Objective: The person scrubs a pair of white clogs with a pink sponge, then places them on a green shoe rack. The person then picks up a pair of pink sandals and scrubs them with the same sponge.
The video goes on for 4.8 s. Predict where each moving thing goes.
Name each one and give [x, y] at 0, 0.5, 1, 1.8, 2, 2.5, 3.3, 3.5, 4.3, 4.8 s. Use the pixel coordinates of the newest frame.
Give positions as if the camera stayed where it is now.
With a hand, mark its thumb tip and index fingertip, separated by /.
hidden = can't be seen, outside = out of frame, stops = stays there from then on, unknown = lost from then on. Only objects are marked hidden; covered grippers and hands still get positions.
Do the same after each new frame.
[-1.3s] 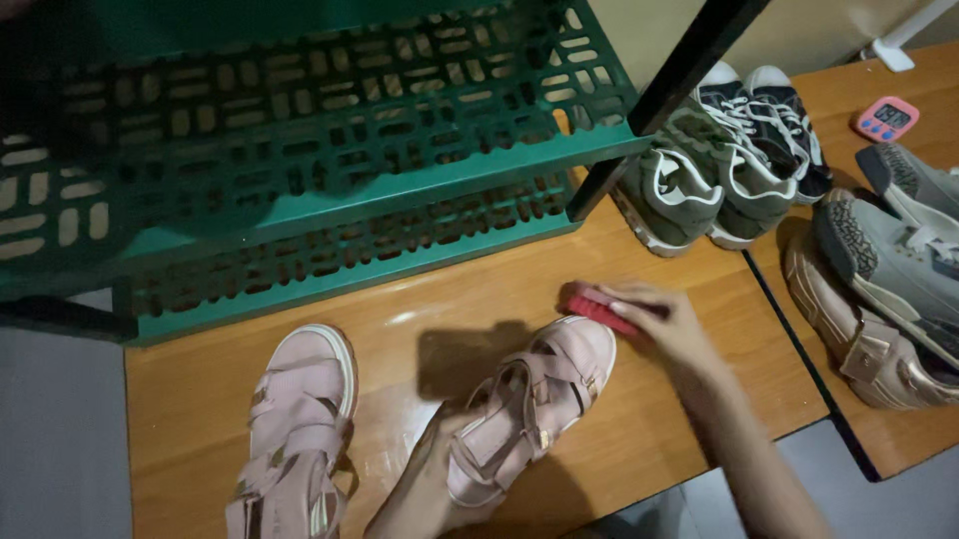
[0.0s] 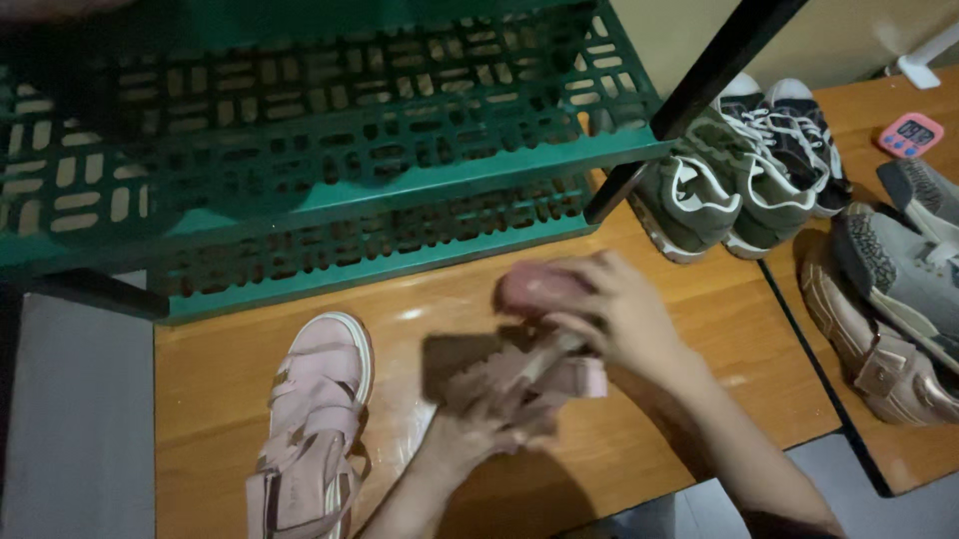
pink strappy sandal: [532, 377] [548, 368] [553, 367] [556, 361] [562, 361] [571, 372] [575, 368] [572, 366] [576, 358] [567, 360]
pink scrubbing sponge: [539, 289] [584, 340] [580, 334] [597, 299] [633, 273] [627, 267] [620, 263] [605, 288] [627, 246] [587, 275]
left hand: [518, 421]/[548, 407] [536, 440]/[569, 421] [544, 435]/[559, 404] [538, 429]/[564, 403] [533, 427]/[561, 406] [562, 436]/[578, 410] [560, 441]/[583, 416] [563, 443]/[572, 408] [555, 432]/[575, 410] [562, 440]/[564, 406]
right hand: [563, 326]/[537, 287] [587, 377]/[585, 347] [597, 365]/[593, 343] [592, 343]/[594, 312] [630, 300]/[630, 275] [607, 298]/[610, 269] [612, 296]/[617, 270] [598, 332]/[593, 297] [608, 285]/[615, 253] [571, 320]/[581, 292]

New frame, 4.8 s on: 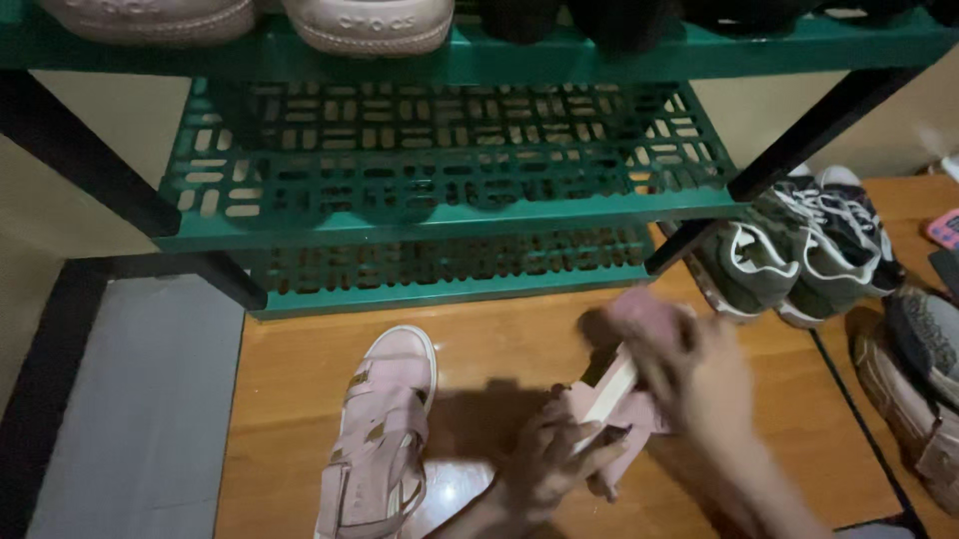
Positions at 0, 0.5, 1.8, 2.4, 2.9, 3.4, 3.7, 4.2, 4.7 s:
pink strappy sandal: [617, 400] [605, 417] [622, 398] [578, 367] [578, 393] [589, 393] stops
pink scrubbing sponge: [644, 319] [592, 361] [667, 300] [626, 395] [656, 367] [683, 358] [641, 308] [666, 328] [687, 359]
left hand: [607, 480]/[614, 443] [595, 472]/[599, 431] [591, 476]/[604, 448] [565, 448]/[527, 379] [561, 463]/[528, 393] [566, 472]/[530, 394] [569, 476]/[537, 396] [564, 468]/[537, 400] [566, 467]/[541, 394]
right hand: [627, 359]/[638, 335] [617, 386]/[595, 355] [676, 321]/[674, 291] [629, 399]/[660, 362] [650, 387]/[667, 344] [672, 382]/[672, 348] [645, 334]/[637, 307] [654, 348]/[654, 326] [675, 382]/[676, 352]

